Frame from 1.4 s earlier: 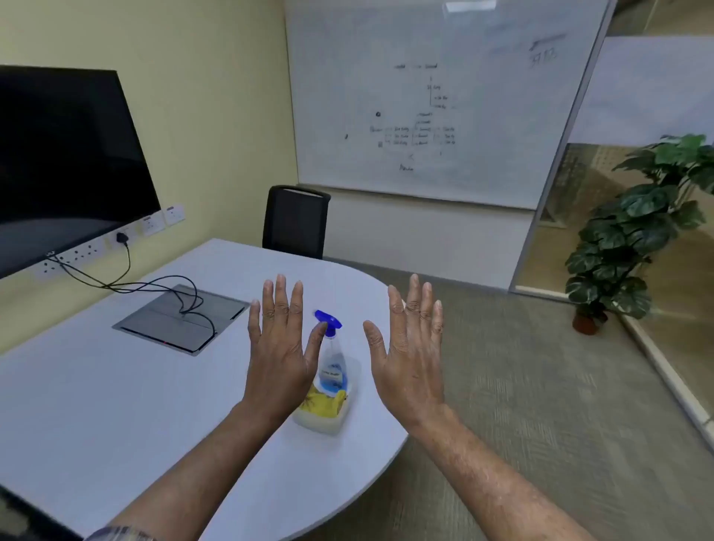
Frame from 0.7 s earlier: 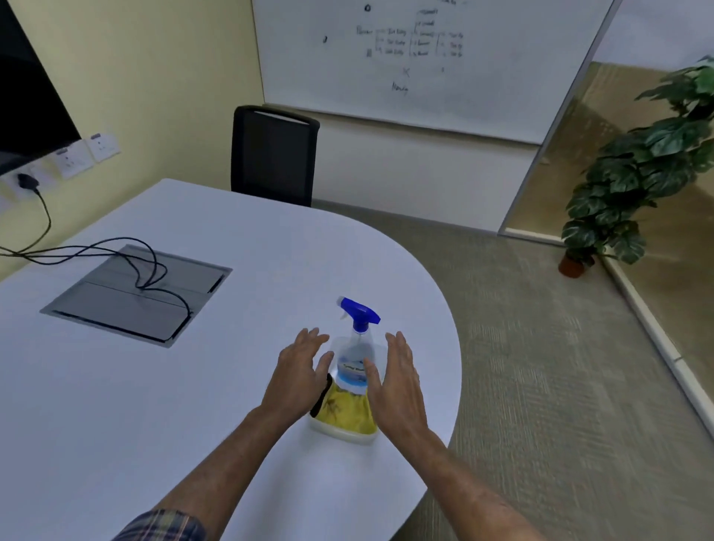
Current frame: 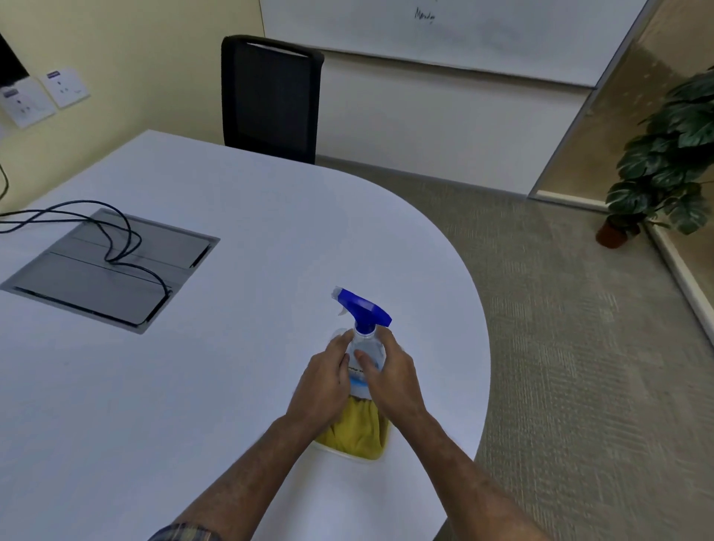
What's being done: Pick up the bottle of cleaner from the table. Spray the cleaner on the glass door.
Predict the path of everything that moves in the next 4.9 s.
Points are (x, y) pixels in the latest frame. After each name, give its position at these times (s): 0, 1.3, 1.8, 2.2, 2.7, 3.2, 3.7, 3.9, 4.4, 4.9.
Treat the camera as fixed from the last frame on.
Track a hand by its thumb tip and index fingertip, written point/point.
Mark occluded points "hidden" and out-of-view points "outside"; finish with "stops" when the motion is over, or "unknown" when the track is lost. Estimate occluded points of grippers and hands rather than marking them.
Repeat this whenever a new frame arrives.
glass cleaner spray bottle with blue trigger: (365, 346) (495, 351) hidden hidden hidden hidden hidden hidden hidden hidden
left hand: (346, 354)/(350, 333) (512, 397)/(536, 318) unknown
right hand: (358, 350)/(371, 327) (490, 376)/(504, 322) unknown

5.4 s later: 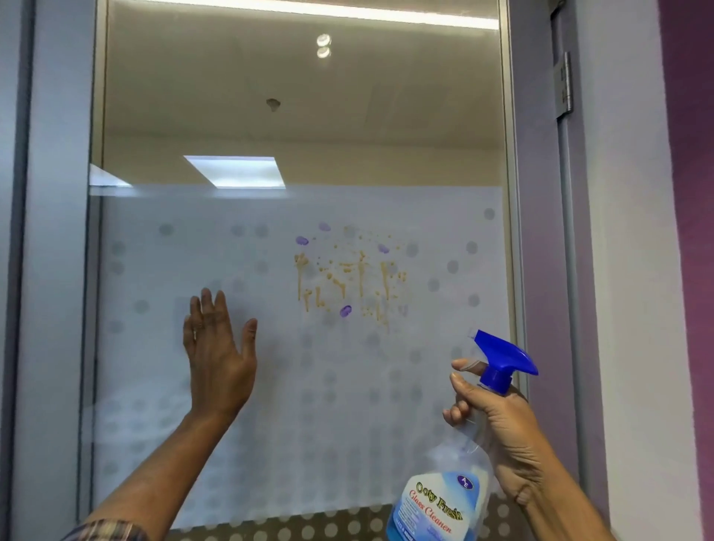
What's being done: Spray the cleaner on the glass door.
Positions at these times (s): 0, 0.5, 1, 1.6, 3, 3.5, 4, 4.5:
glass cleaner spray bottle with blue trigger: (464, 446) (456, 431) (454, 376) (409, 323) (339, 422) (362, 441) (331, 477) outside
left hand: (248, 323)/(214, 295) (244, 325)/(210, 295) (244, 324)/(209, 296) (244, 325)/(210, 295) (245, 325)/(212, 295) (246, 324)/(212, 295) (256, 404)/(265, 378) outside
right hand: (452, 381)/(452, 364) (450, 370)/(455, 359) (447, 308)/(452, 300) (398, 259)/(405, 256) (310, 371)/(314, 358) (341, 380)/(349, 367) (319, 403)/(329, 386) (217, 526)/(237, 477)

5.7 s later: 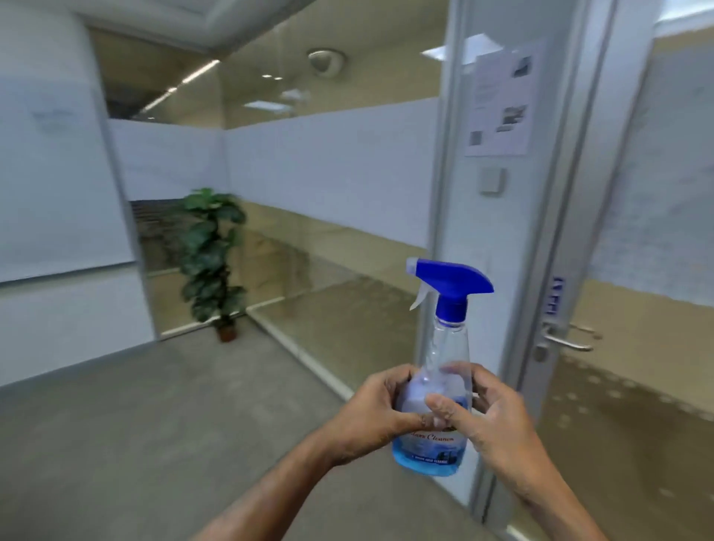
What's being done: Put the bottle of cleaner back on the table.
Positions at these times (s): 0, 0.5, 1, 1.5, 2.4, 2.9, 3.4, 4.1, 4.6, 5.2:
glass cleaner spray bottle with blue trigger: (443, 370) (95, 402) outside outside outside outside outside outside outside outside
left hand: (437, 423)/(432, 394) (89, 463)/(99, 419) outside outside outside outside outside outside outside outside
right hand: (423, 404)/(438, 375) (59, 454)/(104, 407) outside outside outside outside outside outside outside outside

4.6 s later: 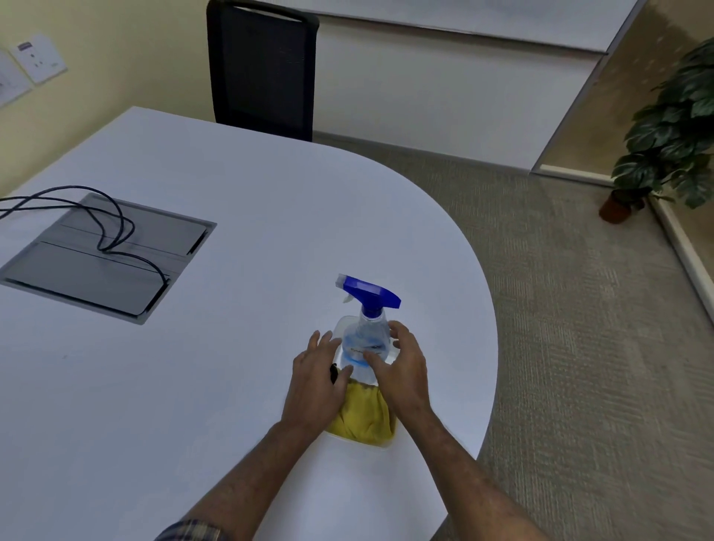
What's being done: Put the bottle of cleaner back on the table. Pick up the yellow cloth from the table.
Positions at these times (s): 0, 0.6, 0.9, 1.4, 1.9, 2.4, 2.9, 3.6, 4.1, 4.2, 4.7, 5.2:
glass cleaner spray bottle with blue trigger: (368, 330) (369, 300) (377, 258) (378, 276) (376, 282) (376, 282) (376, 282) (376, 282) (376, 282) (376, 282) hidden hidden
yellow cloth with black trim: (361, 413) (361, 413) (361, 413) (361, 413) (361, 413) (361, 413) (354, 402) (380, 397) outside outside hidden hidden
left hand: (348, 363)/(339, 338) (357, 326)/(349, 303) (366, 284)/(354, 261) (364, 307)/(359, 277) (354, 356)/(338, 348) (335, 377)/(338, 370) (333, 385)/(335, 381) (335, 357)/(334, 329) outside unknown
right hand: (367, 350)/(384, 328) (365, 323)/(378, 299) (374, 279)/(389, 253) (376, 294)/(388, 274) (389, 310)/(401, 291) (366, 387)/(366, 357) (367, 399)/(360, 370) (420, 376)/(412, 372) outside unknown

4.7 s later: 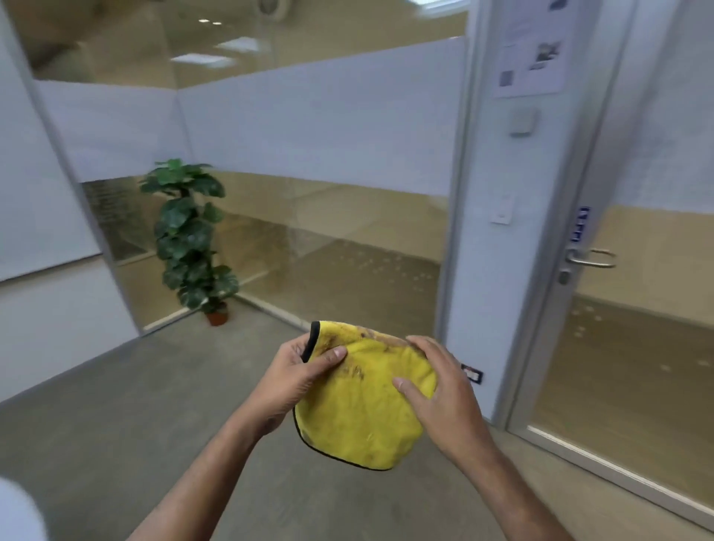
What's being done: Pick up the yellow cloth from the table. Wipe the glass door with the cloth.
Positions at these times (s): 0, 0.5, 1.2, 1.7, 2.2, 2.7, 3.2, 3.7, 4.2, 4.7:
yellow cloth with black trim: (363, 396) (539, 308) outside outside outside outside outside outside outside outside
left hand: (346, 350)/(346, 350) (540, 267)/(542, 269) outside outside outside stops
right hand: (394, 380)/(405, 340) (538, 311)/(557, 296) outside outside outside outside outside outside outside outside

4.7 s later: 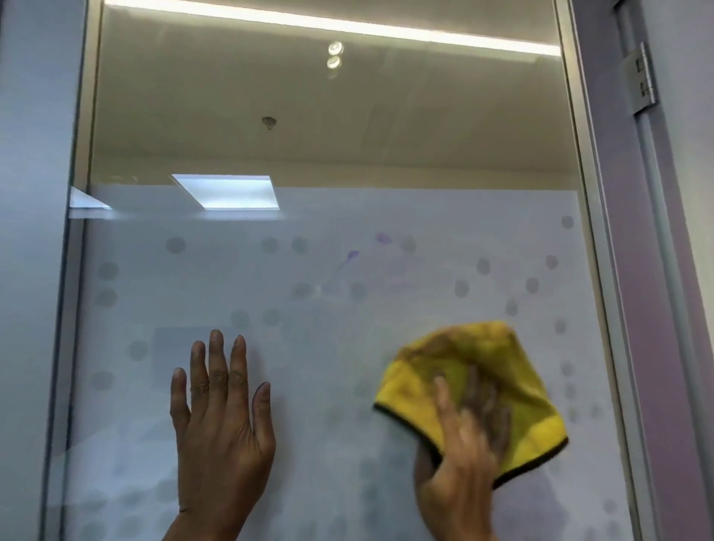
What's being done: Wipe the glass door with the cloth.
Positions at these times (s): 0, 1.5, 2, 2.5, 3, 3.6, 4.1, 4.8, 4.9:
yellow cloth with black trim: (472, 399) (516, 295) (320, 284) (494, 433) (443, 254) (404, 500) (549, 360) (439, 437) (497, 408)
left hand: (258, 385)/(228, 340) (258, 386)/(230, 341) (222, 386)/(181, 350) (235, 382)/(197, 345) (234, 383)/(197, 344) (228, 383)/(196, 346) (235, 381)/(201, 343) stops
right hand: (417, 432)/(445, 372) (454, 280)/(481, 244) (280, 345)/(261, 278) (453, 432)/(483, 383) (380, 271)/(392, 213) (371, 498)/(374, 438) (492, 336)/(522, 305) (392, 480)/(408, 398) (441, 433)/(468, 369)

